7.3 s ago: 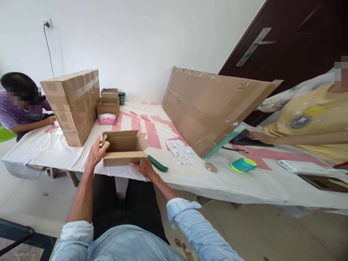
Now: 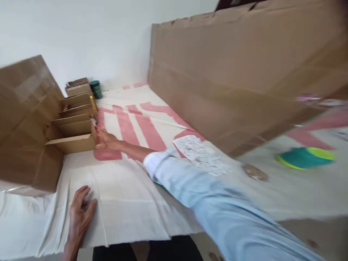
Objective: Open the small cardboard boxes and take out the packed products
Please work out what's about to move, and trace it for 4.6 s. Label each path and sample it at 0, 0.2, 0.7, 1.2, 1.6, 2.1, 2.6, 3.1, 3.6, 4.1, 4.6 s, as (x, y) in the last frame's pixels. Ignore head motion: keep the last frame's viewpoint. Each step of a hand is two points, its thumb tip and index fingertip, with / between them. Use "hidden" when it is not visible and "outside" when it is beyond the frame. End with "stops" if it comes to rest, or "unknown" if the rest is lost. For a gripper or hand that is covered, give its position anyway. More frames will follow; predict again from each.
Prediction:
white patterned sticker sheets: (201, 154) (201, 154) (201, 154) (196, 148) (189, 148) (189, 148) (178, 150) (172, 150) (166, 152) stops
left hand: (91, 199)/(89, 191) (82, 181)/(80, 173) (87, 150)/(79, 145) (88, 151)/(80, 146) (87, 151)/(80, 146) (87, 151)/(80, 146) (85, 152)/(80, 147) (129, 161)/(130, 157) (146, 157)/(146, 153) (154, 155)/(150, 154) (152, 155)/(152, 155)

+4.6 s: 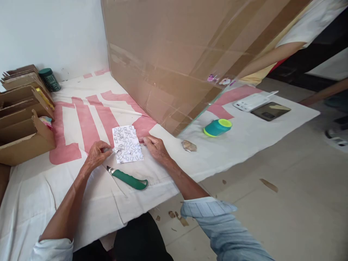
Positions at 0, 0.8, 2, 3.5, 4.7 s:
left hand: (111, 151)/(112, 151) (111, 152)/(113, 151) (111, 154)/(115, 153) (112, 154)/(116, 154) (111, 157)/(114, 158)
right hand: (143, 138)/(138, 142) (143, 138)/(140, 143) (145, 138)/(140, 139) (121, 152)/(112, 150) (118, 160)/(112, 155)

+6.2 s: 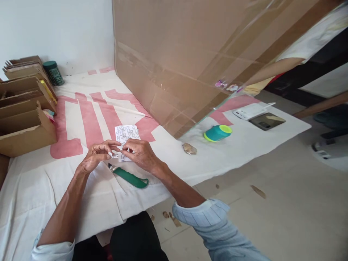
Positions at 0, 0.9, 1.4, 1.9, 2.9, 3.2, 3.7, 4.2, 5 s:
right hand: (122, 149)/(123, 154) (124, 148)/(125, 153) (124, 151)/(124, 153) (122, 149)/(125, 154) (144, 139)/(145, 143) (142, 137)/(144, 140) (138, 139)/(139, 141) (139, 140)/(140, 139) (142, 137)/(142, 139)

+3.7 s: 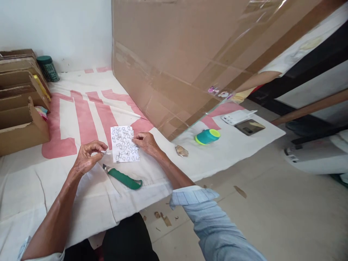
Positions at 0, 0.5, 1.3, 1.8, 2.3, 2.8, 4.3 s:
left hand: (104, 155)/(103, 155) (104, 155)/(103, 155) (105, 154)/(103, 154) (111, 157)/(110, 156) (113, 160)/(114, 160) (113, 160)/(114, 161) (114, 161)/(111, 164)
right hand: (133, 141)/(134, 142) (134, 141)/(135, 141) (137, 138)/(137, 140) (119, 148)/(119, 154) (116, 151)/(116, 153) (116, 153)/(119, 153) (111, 166)/(112, 157)

